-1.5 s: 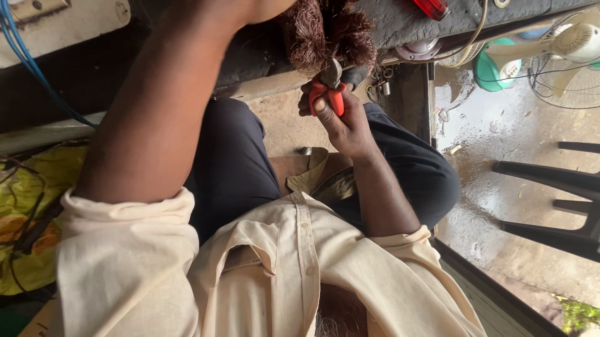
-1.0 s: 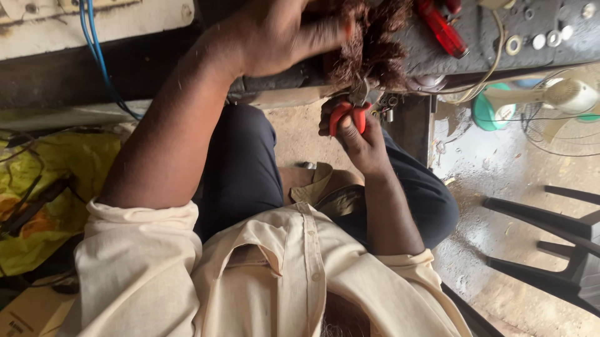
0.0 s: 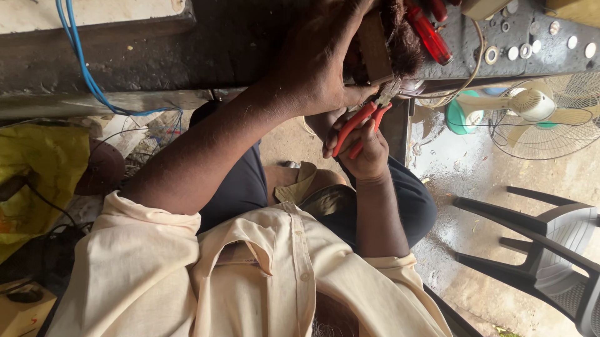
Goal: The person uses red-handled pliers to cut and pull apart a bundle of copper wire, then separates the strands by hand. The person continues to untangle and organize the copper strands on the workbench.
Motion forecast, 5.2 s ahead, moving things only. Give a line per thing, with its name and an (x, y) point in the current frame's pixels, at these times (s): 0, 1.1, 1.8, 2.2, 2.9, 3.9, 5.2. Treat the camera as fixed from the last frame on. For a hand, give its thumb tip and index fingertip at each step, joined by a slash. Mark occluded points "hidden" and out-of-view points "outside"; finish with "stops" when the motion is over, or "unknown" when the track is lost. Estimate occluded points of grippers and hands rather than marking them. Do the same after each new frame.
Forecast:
motor stator with copper wire bundle: (382, 45) (386, 58) (396, 60) (394, 52) (384, 61) (383, 61) (391, 70)
red-handled cutting pliers: (370, 114) (357, 119) (360, 119) (368, 113) (359, 118) (362, 107) (368, 121)
left hand: (375, 87)/outside (363, 101)/(387, 11) (371, 110)/outside (356, 99)/(386, 1) (356, 95)/(365, 77) (359, 94)/(381, 56) (369, 96)/(386, 62)
right hand: (377, 124)/(341, 124) (348, 130)/(328, 120) (347, 128)/(330, 121) (352, 133)/(340, 116) (352, 140)/(338, 119) (345, 125)/(344, 110) (368, 166)/(336, 152)

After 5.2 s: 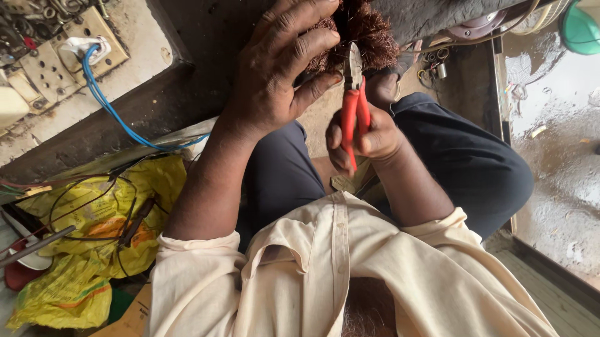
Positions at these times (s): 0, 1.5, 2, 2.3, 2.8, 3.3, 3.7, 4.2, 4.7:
motor stator with copper wire bundle: (352, 37) (325, 28) (341, 15) (345, 21) (325, 22) (321, 17) (318, 23) (319, 18) (330, 17)
red-handled cutting pliers: (353, 101) (363, 147) (352, 147) (349, 153) (404, 99) outside stops
left hand: (342, 74)/(335, 33) (318, 67)/(306, 52) (327, 64)/(321, 58) (327, 64)/(325, 66) (317, 76)/(302, 67) (311, 66)/(292, 57) (311, 70)/(295, 25) (311, 69)/(310, 19) (323, 71)/(318, 22)
right hand: (370, 150)/(334, 142) (346, 164)/(344, 142) (338, 170)/(336, 150) (338, 177)/(335, 157) (383, 139)/(403, 90) (375, 53)/outside (338, 85)/(390, 20) (327, 54)/(332, 18) (349, 33)/(353, 17)

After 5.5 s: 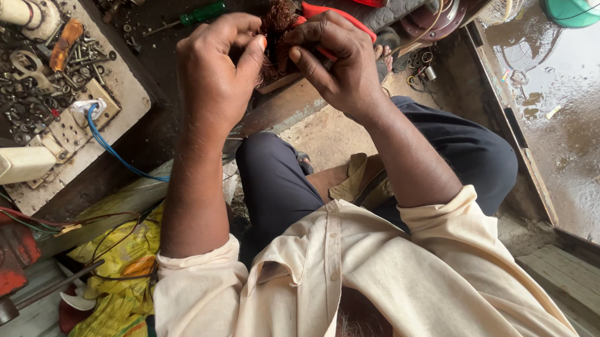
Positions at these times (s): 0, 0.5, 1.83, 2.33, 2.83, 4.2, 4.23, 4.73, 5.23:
motor stator with copper wire bundle: (278, 42) (270, 45) (264, 58) (256, 62) (258, 63) (258, 66) (257, 67) (261, 68) (252, 67)
left hand: (263, 39)/(254, 21) (255, 66)/(226, 24) (258, 98)/(210, 33) (285, 88)/(224, 25) (284, 90)/(223, 31) (284, 95)/(218, 34) (285, 95)/(218, 35) (281, 92)/(232, 42) unknown
right hand: (292, 54)/(293, 41) (294, 49)/(298, 39) (279, 56)/(260, 27) (270, 57)/(259, 36) unknown

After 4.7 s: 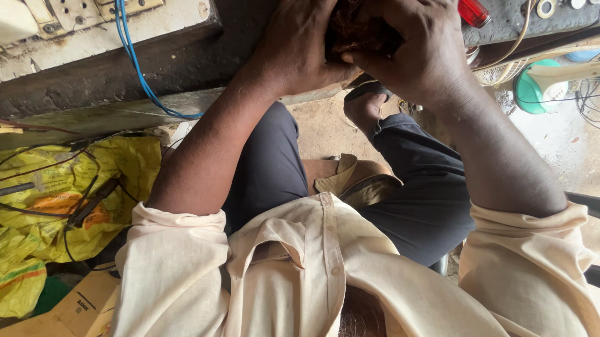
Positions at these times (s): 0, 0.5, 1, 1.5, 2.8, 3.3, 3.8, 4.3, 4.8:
motor stator with copper wire bundle: (361, 30) (362, 24) (360, 20) (373, 35) (364, 33) (373, 41) (381, 45) (377, 43) (379, 33)
right hand: (355, 56)/(368, 16) (344, 54)/(358, 54) (399, 101)/(453, 63) (377, 83)/(393, 38) (374, 67)/(384, 52) (372, 118)/(409, 92) (360, 89)/(388, 55) (363, 107)/(386, 90) (419, 67)/(442, 45)

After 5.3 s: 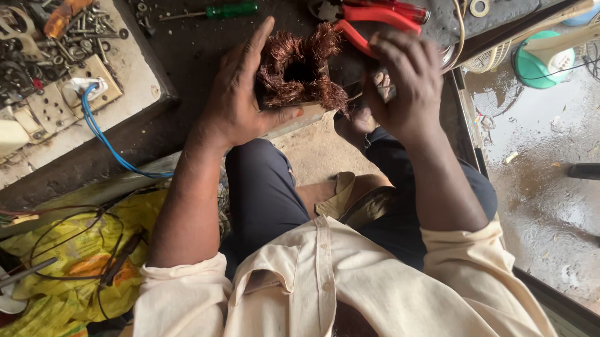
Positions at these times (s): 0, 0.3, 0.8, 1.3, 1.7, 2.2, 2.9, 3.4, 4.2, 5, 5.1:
motor stator with copper wire bundle: (300, 70) (301, 65) (296, 68) (303, 65) (295, 64) (282, 77) (280, 74) (288, 79) (294, 83) (294, 68) (296, 71)
left hand: (302, 113)/(264, 23) (308, 111)/(268, 19) (301, 112)/(270, 27) (300, 112)/(268, 29) (297, 105)/(264, 22) (297, 109)/(250, 24) (300, 106)/(244, 28) (297, 110)/(254, 28) (298, 114)/(277, 44) (297, 111)/(265, 27) (297, 112)/(264, 27)
right hand: (367, 75)/(374, 42) (317, 112)/(333, 66) (325, 92)/(342, 61) (341, 76)/(353, 53) (331, 91)/(353, 45) (291, 110)/(280, 57) (280, 101)/(279, 87) (283, 111)/(283, 106) (287, 126)/(287, 115) (325, 133)/(346, 85) (314, 138)/(338, 87)

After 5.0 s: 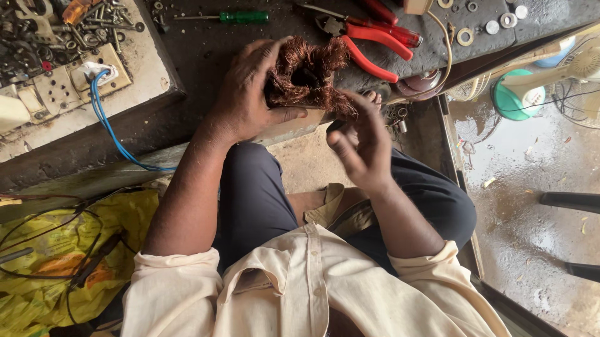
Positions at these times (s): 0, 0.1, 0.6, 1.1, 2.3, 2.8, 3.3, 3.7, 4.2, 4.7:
motor stator with copper wire bundle: (306, 77) (307, 79) (310, 84) (314, 87) (300, 81) (295, 83) (307, 76) stops
left hand: (305, 117)/(282, 38) (305, 118)/(281, 38) (303, 118)/(294, 45) (299, 117)/(298, 50) (300, 104)/(285, 48) (289, 124)/(277, 68) (292, 96)/(286, 73) (291, 93)/(284, 85) (291, 95)/(285, 73) (294, 96)/(291, 65)
right hand: (332, 138)/(353, 94) (322, 142)/(346, 95) (346, 137)/(345, 113) (336, 94)/(356, 59) (307, 112)/(301, 102) (309, 113)/(309, 108) (316, 101)/(327, 78) (316, 94)/(322, 90) (319, 98)/(331, 84) (320, 105)/(325, 87)

